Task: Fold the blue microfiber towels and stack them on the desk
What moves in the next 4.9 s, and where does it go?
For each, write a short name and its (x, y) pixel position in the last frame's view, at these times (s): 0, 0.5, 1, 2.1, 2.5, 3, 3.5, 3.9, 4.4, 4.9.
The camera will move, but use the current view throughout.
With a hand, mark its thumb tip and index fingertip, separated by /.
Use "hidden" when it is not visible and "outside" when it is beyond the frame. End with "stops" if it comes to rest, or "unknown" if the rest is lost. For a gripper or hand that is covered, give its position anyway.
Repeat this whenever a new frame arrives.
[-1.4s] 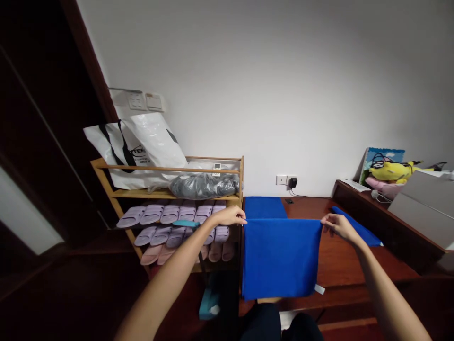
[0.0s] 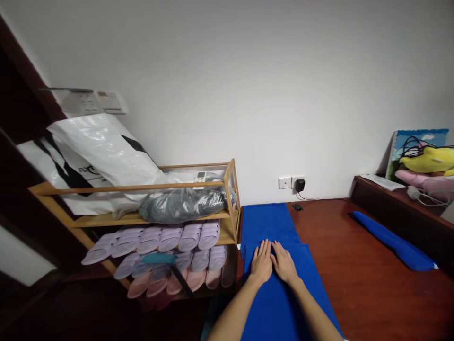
blue microfiber towel: (284, 296) (279, 289) (284, 311) (287, 317) (287, 313) (285, 333) (284, 322) (288, 329) (291, 340) outside
blue microfiber towel: (268, 224) (268, 224) (268, 224) (268, 224) (268, 224) (268, 224) (269, 239) (273, 253) (271, 264) (271, 264)
left hand: (270, 258)/(271, 243) (262, 268)/(258, 248) (274, 324)/(266, 290) outside/(270, 311) outside/(276, 337) outside (260, 275)/(258, 257) (262, 298)/(260, 275) (252, 290)/(248, 284) (238, 289)/(234, 282)
right hand: (274, 256)/(273, 244) (294, 269)/(298, 251) (297, 298)/(300, 274) (305, 329)/(300, 297) outside/(300, 340) outside (299, 277)/(297, 260) (307, 302)/(304, 278) (321, 291)/(322, 287) (346, 292)/(343, 291)

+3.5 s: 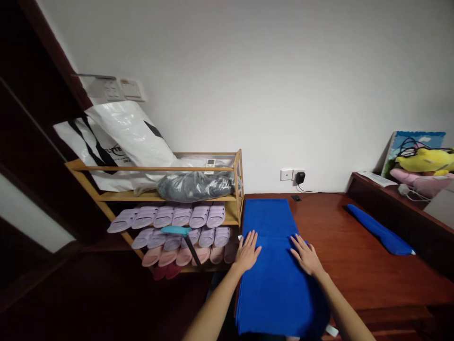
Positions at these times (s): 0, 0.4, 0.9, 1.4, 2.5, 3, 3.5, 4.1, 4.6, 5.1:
blue microfiber towel: (278, 282) (280, 287) (283, 295) (285, 293) (282, 249) (278, 235) (275, 232) (272, 238) (273, 252) (277, 267)
blue microfiber towel: (269, 219) (272, 227) (271, 232) (271, 232) hidden hidden hidden hidden hidden hidden
left hand: (260, 247)/(258, 233) (261, 264)/(260, 247) (253, 258)/(249, 254) (243, 249)/(240, 246) unknown
right hand: (293, 251)/(292, 238) (298, 270)/(297, 252) (310, 262)/(311, 259) (329, 256)/(327, 257) (333, 214)/(334, 216) (319, 203)/(321, 205) (301, 204)/(301, 204) (284, 223)/(286, 214) (285, 239)/(290, 226) (268, 238)/(268, 226)

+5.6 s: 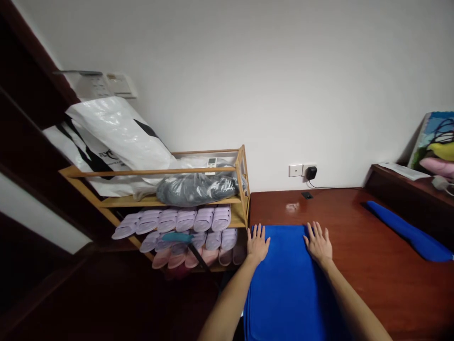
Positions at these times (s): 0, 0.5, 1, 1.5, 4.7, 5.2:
blue microfiber towel: (289, 279) (292, 280) (296, 280) (291, 263) (284, 214) (283, 218)
blue microfiber towel: (409, 232) (409, 232) (409, 232) (409, 232) (396, 245) (369, 264)
left hand: (271, 239)/(267, 227) (279, 288)/(276, 267) (283, 307)/(277, 279) (280, 300)/(275, 275) (282, 253)/(290, 240) (285, 269)/(290, 256)
right hand: (305, 238)/(309, 225) (303, 284)/(305, 265) (306, 303)/(304, 278) (301, 297)/(301, 272) (379, 264)/(383, 263) (364, 278)/(367, 266)

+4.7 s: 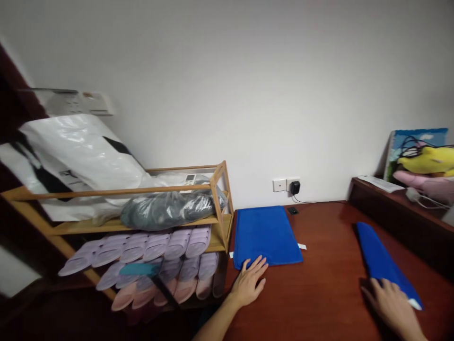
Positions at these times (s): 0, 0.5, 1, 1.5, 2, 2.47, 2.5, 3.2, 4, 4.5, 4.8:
blue microfiber towel: (384, 263) (372, 311) outside outside outside outside outside outside outside outside outside
left hand: (262, 283)/(270, 266) (263, 304)/(270, 286) outside/(284, 338) outside outside outside outside outside outside outside/(261, 335) outside/(258, 322)
right hand: (366, 288)/(371, 286) (351, 309)/(354, 292) outside/(286, 315) outside/(294, 334) outside/(298, 331) outside/(299, 331) outside/(299, 332) outside/(300, 331) outside/(299, 331) outside/(303, 334) outside/(281, 330)

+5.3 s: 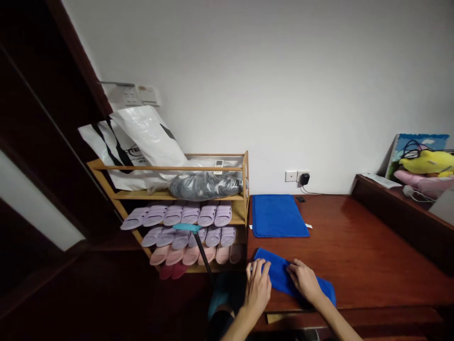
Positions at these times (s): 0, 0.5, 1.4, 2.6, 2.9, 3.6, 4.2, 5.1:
blue microfiber towel: (287, 278) (288, 279) (289, 277) (302, 283) (302, 283) (313, 281) (315, 279) (317, 280)
left hand: (265, 277)/(273, 264) (266, 293)/(272, 296) (278, 281)/(280, 263) (293, 305)/(295, 294) (276, 297)/(281, 289) (272, 302)/(272, 292) (261, 282)/(258, 269) (237, 272)/(250, 265)
right hand: (289, 270)/(287, 276) (284, 273)/(281, 274) (289, 257)/(290, 264) (316, 260)/(312, 259) unknown

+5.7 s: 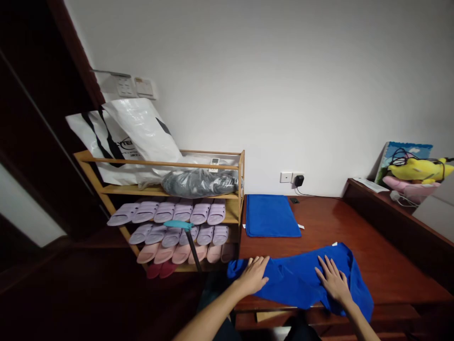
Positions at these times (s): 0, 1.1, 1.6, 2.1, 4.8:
blue microfiber towel: (305, 279) (294, 292) (300, 288) (306, 285) (310, 266)
right hand: (317, 273)/(318, 259) (321, 266)/(323, 253) (337, 259)/(335, 255) (368, 267)/(367, 266) (369, 292)/(361, 279)

